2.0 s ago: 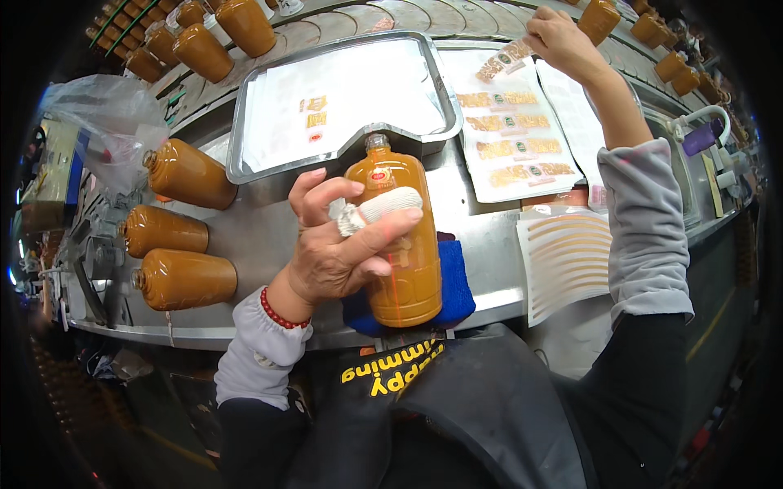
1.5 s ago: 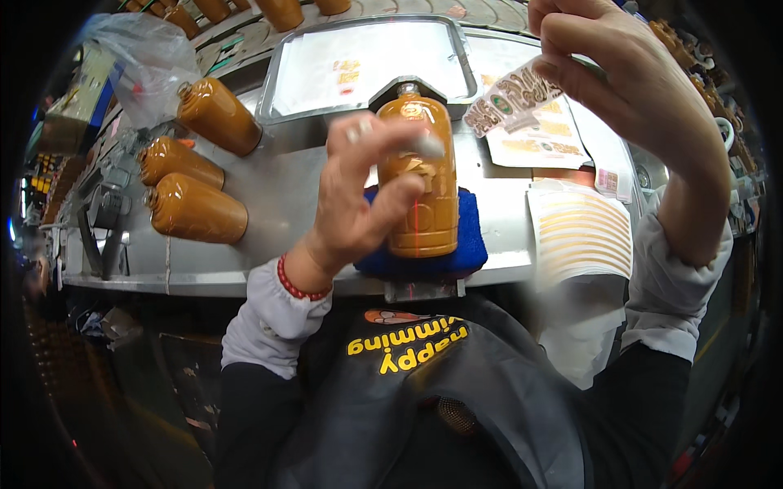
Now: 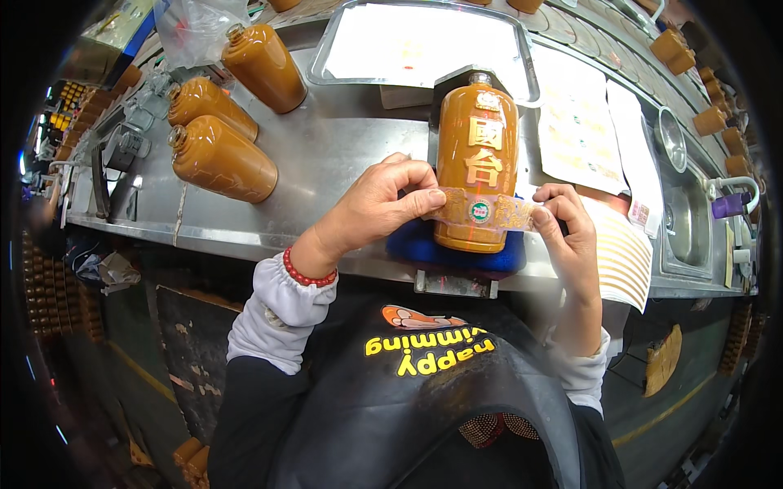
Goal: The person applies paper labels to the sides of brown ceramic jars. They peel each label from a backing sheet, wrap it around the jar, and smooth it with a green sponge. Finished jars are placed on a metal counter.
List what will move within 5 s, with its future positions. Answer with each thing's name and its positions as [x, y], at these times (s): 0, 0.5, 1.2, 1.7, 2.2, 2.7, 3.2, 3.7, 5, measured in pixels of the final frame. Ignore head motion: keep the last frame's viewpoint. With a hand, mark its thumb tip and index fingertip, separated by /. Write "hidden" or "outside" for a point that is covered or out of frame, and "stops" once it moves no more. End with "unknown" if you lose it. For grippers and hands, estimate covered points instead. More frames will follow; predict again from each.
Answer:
flat green smoothing sponge: hidden hidden hidden hidden hidden hidden [484, 258] [513, 241] [522, 232]
left hand: [444, 200]/[424, 208] [441, 201]/[424, 206] [438, 203]/[421, 208] [439, 200]/[422, 190] [463, 206]/[427, 150] [464, 210]/[425, 150] [452, 223]/[428, 149] [455, 225]/[431, 153] [458, 241]/[461, 203]
right hand: [532, 212]/[540, 224] [524, 208]/[533, 223] [523, 208]/[532, 221] [534, 202]/[537, 188] [497, 210]/[514, 162] [492, 225]/[518, 159] [490, 266]/[495, 244] [512, 227]/[514, 218] [526, 215]/[525, 209]

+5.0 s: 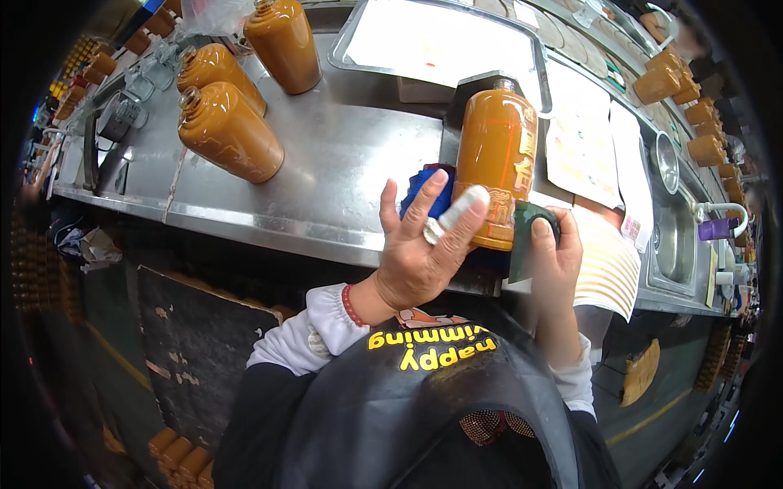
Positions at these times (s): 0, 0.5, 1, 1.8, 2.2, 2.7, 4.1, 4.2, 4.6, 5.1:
patterned band label with green seal: [499, 211] [506, 211] [497, 206] [490, 204] [504, 209] [476, 202] hidden hidden [472, 202] [476, 202]
flat green smoothing sponge: [531, 236] hidden hidden hidden hidden hidden [539, 226] [535, 223] [496, 251] [533, 218]
left hand: [470, 240]/[480, 201] [480, 242]/[484, 193] [479, 254]/[468, 190] [467, 241]/[453, 184] [473, 241]/[492, 174] [469, 245]/[446, 164] [482, 245]/[520, 219] [479, 247]/[518, 213] [465, 242]/[442, 151] [470, 247]/[464, 150]
right hand: [536, 220]/[535, 214] [528, 238]/[529, 206] [506, 254]/[511, 212] [508, 252]/[512, 210] [499, 254]/[507, 211] [497, 250]/[512, 207] [546, 210]/[540, 202] [546, 206]/[538, 199] [501, 259]/[503, 237] [540, 201]/[534, 203]

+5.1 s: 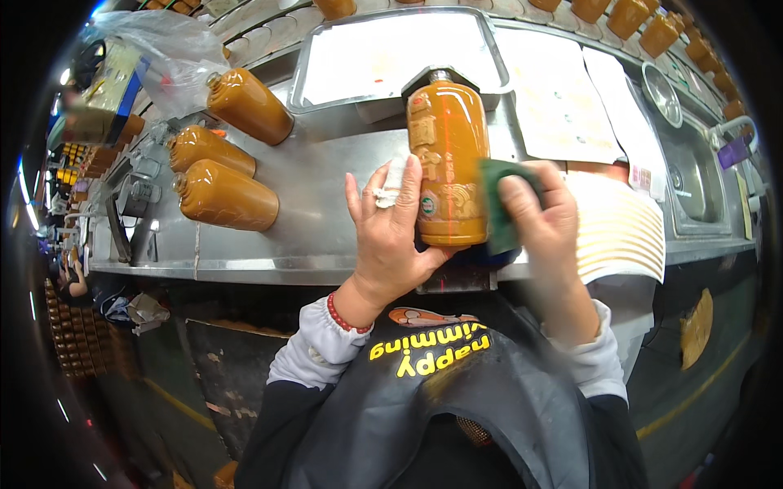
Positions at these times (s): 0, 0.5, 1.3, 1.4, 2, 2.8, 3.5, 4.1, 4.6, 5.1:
patterned band label with green seal: [445, 202] [446, 200] [460, 201] [461, 202] [444, 199] [463, 200] [465, 198] [467, 198] [468, 198] [461, 197]
flat green smoothing sponge: [504, 202] [519, 163] [481, 197] [470, 272] [504, 208] [510, 212] [502, 203] [466, 208] [506, 205] [503, 213]
left hand: [458, 246]/[414, 158] [455, 243]/[403, 163] [454, 240]/[405, 160] [454, 240]/[404, 161] [445, 246]/[476, 230] [449, 240]/[406, 175] [455, 241]/[412, 171] [456, 238]/[416, 171] [441, 191]/[418, 156] [474, 257]/[464, 196]
right hand: [506, 183]/[503, 186] [508, 169]/[507, 145] [477, 232]/[469, 209] [472, 261]/[463, 241] [502, 183]/[503, 184] [506, 199]/[506, 195] [506, 182]/[497, 147] [466, 181]/[458, 145] [507, 186]/[501, 172] [504, 185]/[498, 171]

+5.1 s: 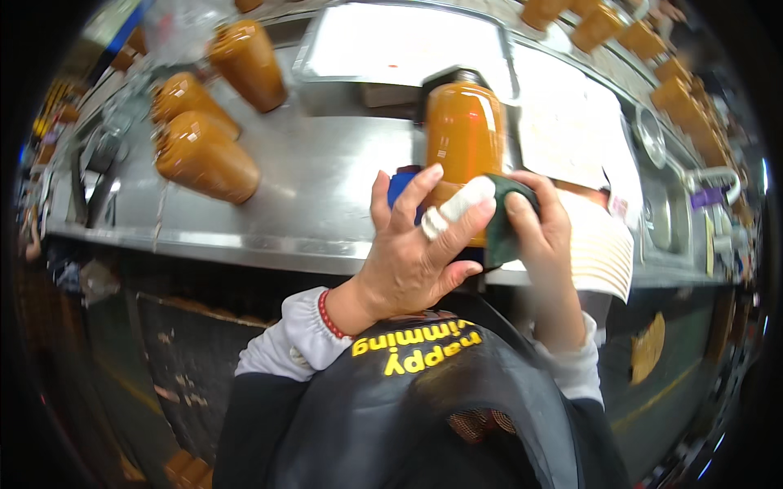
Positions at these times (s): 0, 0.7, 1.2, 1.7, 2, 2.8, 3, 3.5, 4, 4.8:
thin gold strip label: hidden [566, 277] [564, 276] [554, 278] [559, 270] [553, 269] [553, 268] [553, 270] [557, 279] [479, 247]
left hand: [469, 259]/[476, 199] [426, 234]/[391, 171] [479, 300]/[498, 278] [538, 281]/[530, 269] [542, 281]/[540, 276] [535, 280]/[533, 272] [524, 280]/[523, 274] [537, 283]/[535, 273] [530, 296]/[536, 283] [446, 251]/[439, 209]
right hand: [512, 194]/[505, 179] [576, 294]/[573, 283] [575, 287]/[571, 278] [567, 292]/[564, 280] [567, 281]/[565, 266] [566, 280]/[564, 266] [570, 279]/[569, 265] [565, 281]/[564, 269] [564, 287]/[569, 285] [496, 261]/[504, 254]

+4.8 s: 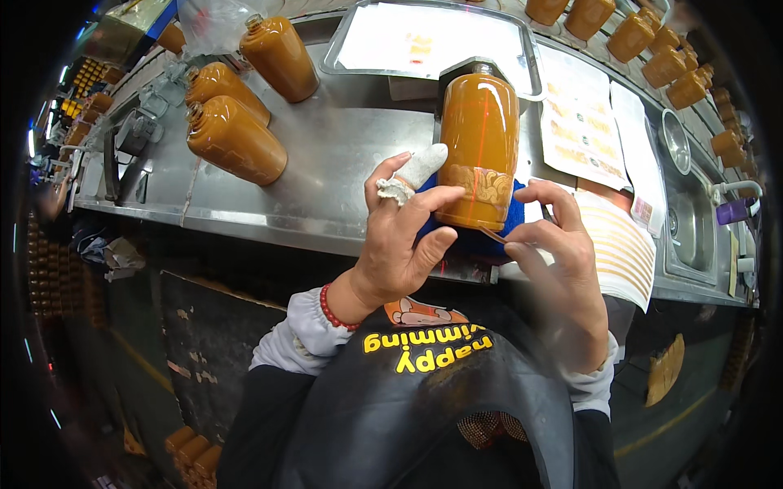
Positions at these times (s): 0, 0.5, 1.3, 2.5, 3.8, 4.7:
thin gold strip label: [493, 235] [475, 220] [475, 220] [642, 364] hidden hidden
left hand: [458, 233]/[454, 193] [444, 212]/[436, 209] [446, 203]/[437, 190] [528, 264]/[538, 239] [563, 236]/[561, 225] [571, 228]/[573, 214]
right hand: [509, 250]/[517, 243] [497, 231]/[508, 226] [501, 227]/[513, 229] [644, 363]/[649, 362] [595, 214]/[604, 198] [612, 204]/[617, 201]

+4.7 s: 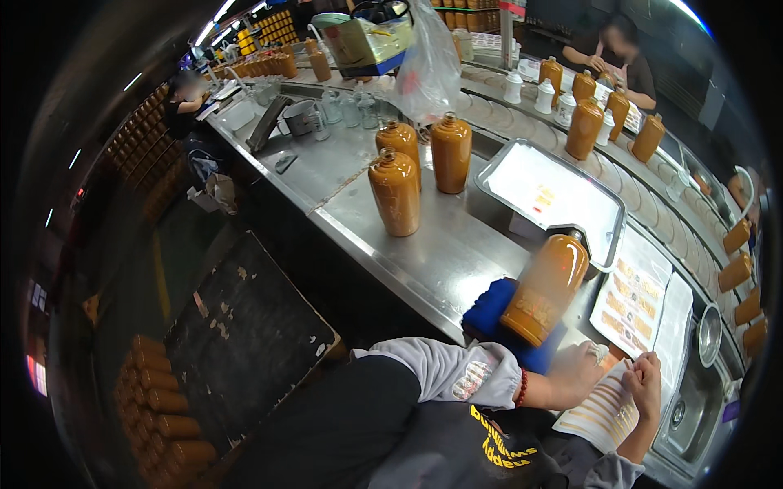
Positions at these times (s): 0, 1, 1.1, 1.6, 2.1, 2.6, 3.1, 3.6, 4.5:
thin gold strip label: hidden [622, 365] [622, 364] [623, 362] [626, 364] [635, 352] [633, 350] [576, 352] [584, 351]
left hand: [588, 382]/[595, 373] [583, 387]/[581, 380] [581, 386]/[581, 379] [580, 386]/[580, 377] [579, 387]/[580, 378] [576, 384]/[574, 375] [583, 410]/[597, 400] [512, 333]/[522, 279] [509, 333]/[527, 278]
right hand: [630, 377]/[636, 375] [626, 368]/[628, 371] [626, 367]/[628, 370] [627, 367]/[628, 369] [628, 369]/[629, 372] [636, 363]/[636, 367] [633, 365]/[636, 373] [578, 370]/[585, 369] [553, 370]/[558, 366]

